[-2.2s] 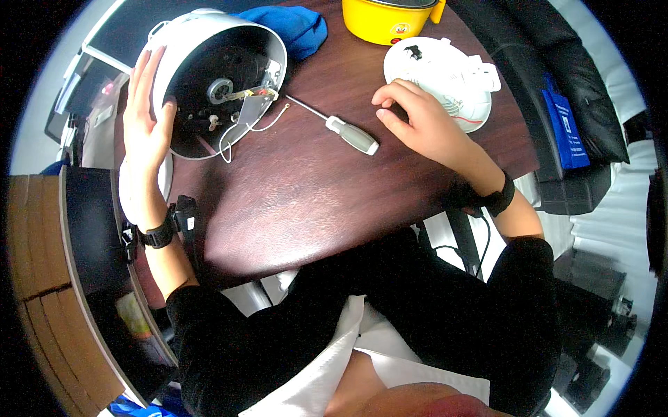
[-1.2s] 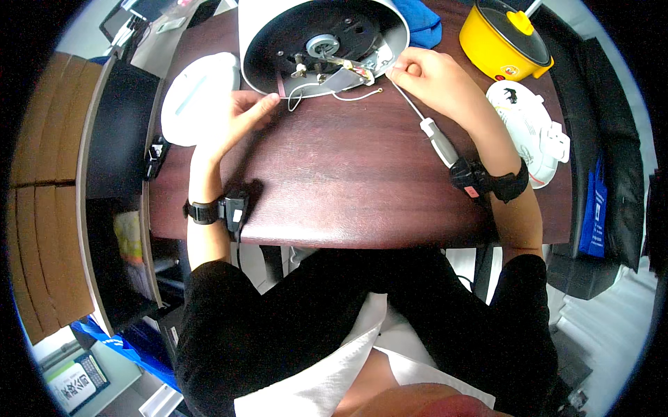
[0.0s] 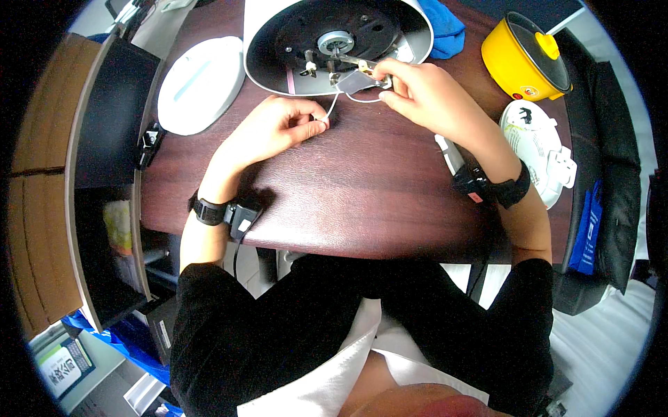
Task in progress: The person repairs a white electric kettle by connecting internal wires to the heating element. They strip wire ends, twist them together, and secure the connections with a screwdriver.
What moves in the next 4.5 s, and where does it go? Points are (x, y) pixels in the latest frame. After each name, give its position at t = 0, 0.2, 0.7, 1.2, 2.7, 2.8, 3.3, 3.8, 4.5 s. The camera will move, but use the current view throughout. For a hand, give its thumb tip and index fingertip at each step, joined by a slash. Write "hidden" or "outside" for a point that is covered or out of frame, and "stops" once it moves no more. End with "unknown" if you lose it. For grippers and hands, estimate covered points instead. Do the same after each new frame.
white wire with ring terminal: (363, 101) (363, 101) (363, 101) (372, 101) (387, 92) (389, 93) (378, 94) (364, 89) (360, 83)
long white wire: (330, 111) (328, 109) (321, 99) (327, 108) (349, 127) (352, 131) (354, 113) (338, 116) (336, 111)
left hand: (324, 129)/(324, 125) (323, 125)/(321, 123) (312, 111)/(311, 112) (322, 117)/(318, 117) (333, 146)/(332, 146) (333, 150)/(339, 147) (341, 124)/(350, 91) (326, 127)/(337, 133) (326, 125)/(327, 111)
right hand: (383, 96)/(380, 79) (389, 93)/(388, 81) (388, 86)/(386, 68) (375, 88)/(373, 76) (400, 95)/(392, 80) (400, 96)/(392, 82) (392, 96)/(386, 81) (385, 95)/(380, 81) (375, 98)/(373, 83)

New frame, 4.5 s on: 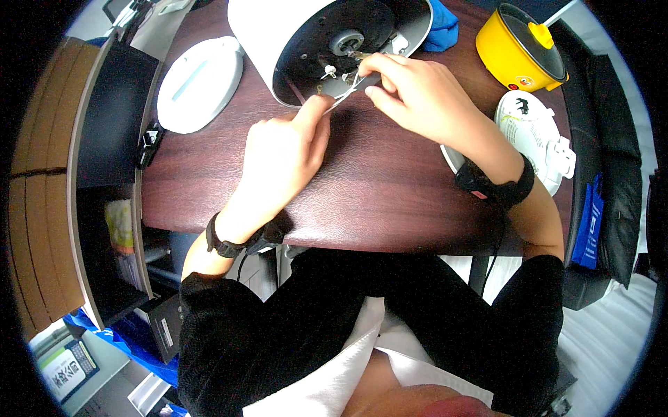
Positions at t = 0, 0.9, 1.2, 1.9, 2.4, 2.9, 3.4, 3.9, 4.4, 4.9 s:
white wire with ring terminal: (357, 77) (358, 40) (357, 43) (354, 59) (392, 57) (387, 63) (368, 61) (373, 56) (372, 45) (347, 69)
long white wire: (334, 105) (329, 111) (323, 108) (338, 97) (335, 101) (348, 92) hidden hidden hidden hidden
left hand: (324, 119)/(325, 105) (319, 127)/(307, 133) (309, 109)/(306, 98) (327, 102)/(330, 85) (341, 114)/(345, 90) (348, 103)/(357, 74) (351, 97)/(360, 76) (349, 96)/(359, 76) (326, 90)/(342, 82) (336, 99)/(340, 74)
right hand: (372, 91)/(370, 76) (371, 53)/(372, 50) (366, 56)/(361, 54) (360, 60)/(363, 60) (399, 59)/(397, 56) (394, 67)/(392, 64) (365, 73)/(371, 69) (366, 77)/(372, 74) (372, 99)/(376, 83) (339, 83)/(330, 67)

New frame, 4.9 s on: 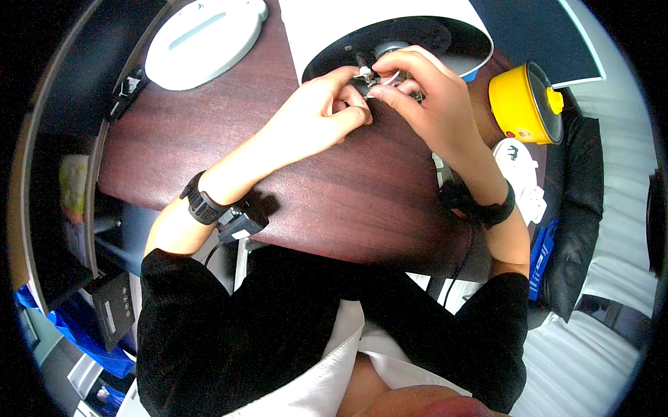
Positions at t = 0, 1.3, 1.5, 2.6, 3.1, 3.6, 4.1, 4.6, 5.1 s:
white wire with ring terminal: (392, 77) (413, 55) (415, 53) (395, 64) (404, 55) (402, 54) (392, 46) (377, 38) (375, 42)
left hand: (364, 101)/(369, 77) (372, 68)/(379, 64) (368, 67)/(373, 60) (342, 75)/(335, 77) (369, 77)/(370, 72) (364, 74)/(361, 73) (347, 75)/(350, 72) (333, 69)/(336, 69) (332, 72)/(334, 71)
right hand: (378, 88)/(376, 68) (383, 56)/(399, 58) (384, 54)/(398, 57) (363, 66)/(382, 67) (376, 58)/(397, 58) (371, 54)/(386, 54) (520, 138)/(523, 124) (521, 176)/(519, 164) (524, 176)/(525, 174)

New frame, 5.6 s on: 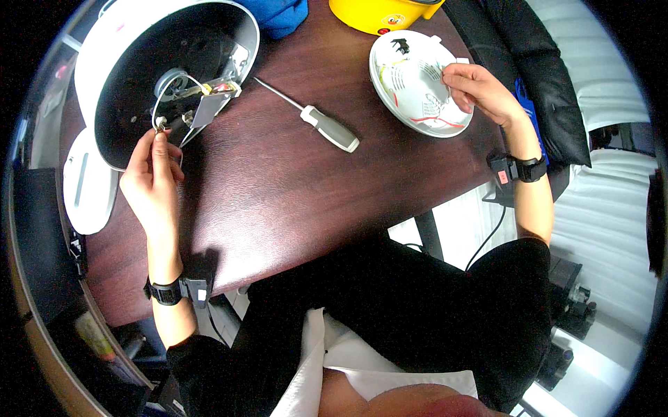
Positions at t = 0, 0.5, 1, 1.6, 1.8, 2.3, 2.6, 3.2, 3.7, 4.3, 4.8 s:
short red wire: (435, 119) (435, 119) (419, 83) (464, 54) (427, 78) (207, 133) (197, 114) (229, 136) (226, 142) (221, 141) (217, 147)
white wire with ring terminal: (171, 79) (165, 81) (164, 84) (182, 74) (174, 83) (180, 77) (187, 75) (183, 73) stops
right hand: (444, 78)/(440, 86) (449, 93)/(450, 86) (436, 93)/(438, 94) (469, 64)/(455, 57) (429, 75)/(417, 73) (225, 125)/(211, 146) (210, 111)/(196, 127) (209, 122)/(198, 136) (207, 130)/(200, 144) (208, 128)/(199, 139) (203, 134)/(195, 145)

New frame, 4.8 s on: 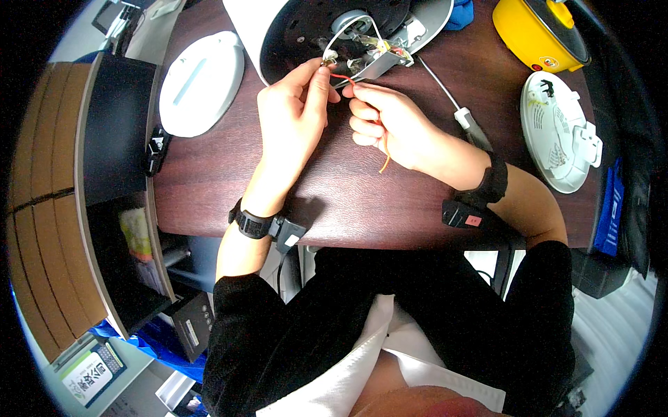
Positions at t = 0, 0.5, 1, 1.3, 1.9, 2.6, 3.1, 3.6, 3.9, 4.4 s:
short red wire: (367, 106) (366, 106) (356, 106) (351, 108) (339, 99) (328, 86) (329, 81) (343, 114) (360, 128) (342, 130)
white wire with ring terminal: (353, 20) (354, 21) (353, 19) (350, 19) (347, 21) (339, 18) (341, 14) (341, 15) (348, 17) (348, 20)
right hand: (355, 87)/(344, 94) (354, 87)/(343, 94) (341, 87)/(337, 99) (334, 85)/(332, 100) (332, 92)/(322, 108) (329, 88)/(321, 94) (328, 78)/(324, 100) (324, 84)/(327, 112) (330, 87)/(333, 116) (353, 105)/(369, 112)

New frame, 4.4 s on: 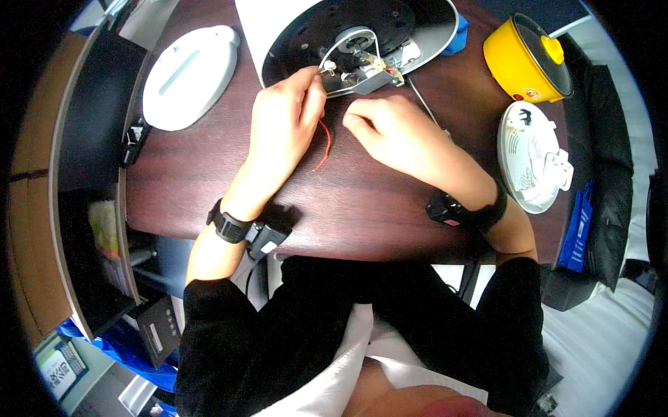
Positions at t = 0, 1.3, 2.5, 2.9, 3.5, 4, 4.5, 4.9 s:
short red wire: (328, 140) hidden (299, 170) (298, 168) (294, 171) (297, 163) hidden hidden
white wire with ring terminal: (353, 33) hidden (340, 57) (357, 45) (358, 41) (355, 39) (346, 35) (345, 35)
long white wire: (338, 94) (338, 94) (338, 94) (338, 94) (336, 86) (334, 85) (325, 87) (323, 87)
left hand: (322, 78)/(324, 73) (323, 84)/(323, 78) (323, 83)/(321, 80) (324, 80)/(322, 72) (323, 81)/(323, 75) (321, 80)/(318, 72) (312, 79)/(311, 72) (310, 77)/(307, 68)
right hand: (343, 117)/(356, 126) (348, 62)/(349, 54) (345, 74)/(345, 61) (335, 127)/(338, 102) (332, 113)/(336, 103) (322, 115)/(326, 112) (326, 111)/(330, 105) (311, 113)/(314, 113)

